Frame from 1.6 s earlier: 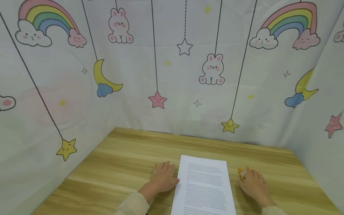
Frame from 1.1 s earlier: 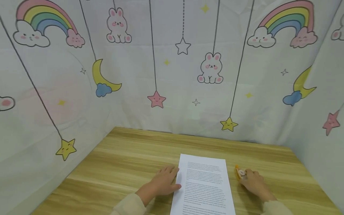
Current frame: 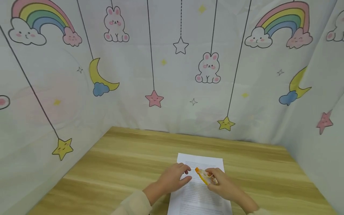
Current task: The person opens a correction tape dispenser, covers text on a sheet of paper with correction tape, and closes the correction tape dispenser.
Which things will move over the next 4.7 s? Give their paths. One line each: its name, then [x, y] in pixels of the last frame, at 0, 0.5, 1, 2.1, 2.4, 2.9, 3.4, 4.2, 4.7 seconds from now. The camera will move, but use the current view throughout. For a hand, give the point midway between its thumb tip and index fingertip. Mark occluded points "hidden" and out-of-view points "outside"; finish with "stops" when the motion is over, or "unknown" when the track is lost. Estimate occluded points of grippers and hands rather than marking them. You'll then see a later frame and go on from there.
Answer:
orange and clear correction tape dispenser: [204, 176] [200, 176] [199, 176] [201, 174] [202, 174] [203, 173] [209, 168] [198, 161] [195, 161]
left hand: [187, 172] [188, 170] [186, 170] [189, 173] [189, 173] [189, 174] [187, 186] [192, 189] unknown
right hand: [203, 176] [198, 176] [198, 176] [195, 173] [195, 172] [197, 170] [208, 165] [197, 158] [194, 157]

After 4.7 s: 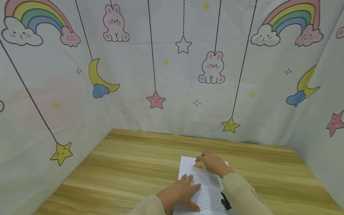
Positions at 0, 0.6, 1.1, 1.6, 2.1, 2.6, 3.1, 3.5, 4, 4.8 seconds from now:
orange and clear correction tape dispenser: [199, 165] [198, 166] [198, 165] [198, 166] [201, 166] [203, 166] [205, 167] [207, 167] [213, 165] [219, 164]
right hand: [198, 161] [195, 163] [194, 163] [195, 163] [197, 164] [199, 164] [202, 164] [204, 165] [211, 162] [216, 161]

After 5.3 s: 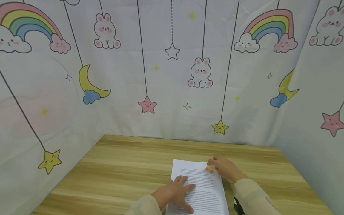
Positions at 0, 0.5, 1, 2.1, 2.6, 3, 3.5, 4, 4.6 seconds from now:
orange and clear correction tape dispenser: [211, 168] [208, 169] [207, 170] [210, 170] [212, 170] [214, 170] [215, 171] [222, 165] [216, 166]

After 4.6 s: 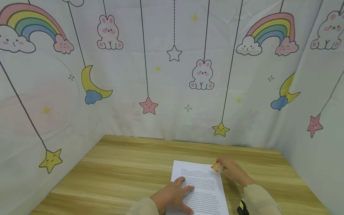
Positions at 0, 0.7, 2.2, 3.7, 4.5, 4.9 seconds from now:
orange and clear correction tape dispenser: [217, 167] [209, 167] [193, 170] [193, 170] [197, 171] [207, 164]
right hand: [215, 163] [207, 164] [191, 167] [191, 167] [195, 167] [206, 161]

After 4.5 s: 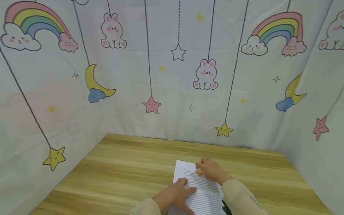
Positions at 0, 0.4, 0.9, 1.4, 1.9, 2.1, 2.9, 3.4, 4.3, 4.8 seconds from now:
orange and clear correction tape dispenser: [200, 171] [210, 165] [209, 168] [209, 173] [206, 173] [205, 173] [205, 174] [207, 174] [211, 174] [214, 175]
right hand: [198, 167] [208, 162] [206, 166] [206, 169] [203, 170] [203, 170] [202, 170] [203, 170] [207, 170] [210, 171]

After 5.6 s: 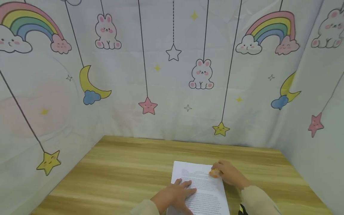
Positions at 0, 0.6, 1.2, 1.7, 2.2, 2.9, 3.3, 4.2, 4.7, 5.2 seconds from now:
orange and clear correction tape dispenser: [215, 173] [224, 170] [213, 171] [202, 170] [190, 171] [187, 170] stops
right hand: [212, 170] [222, 167] [211, 167] [199, 168] [188, 167] [184, 167] stops

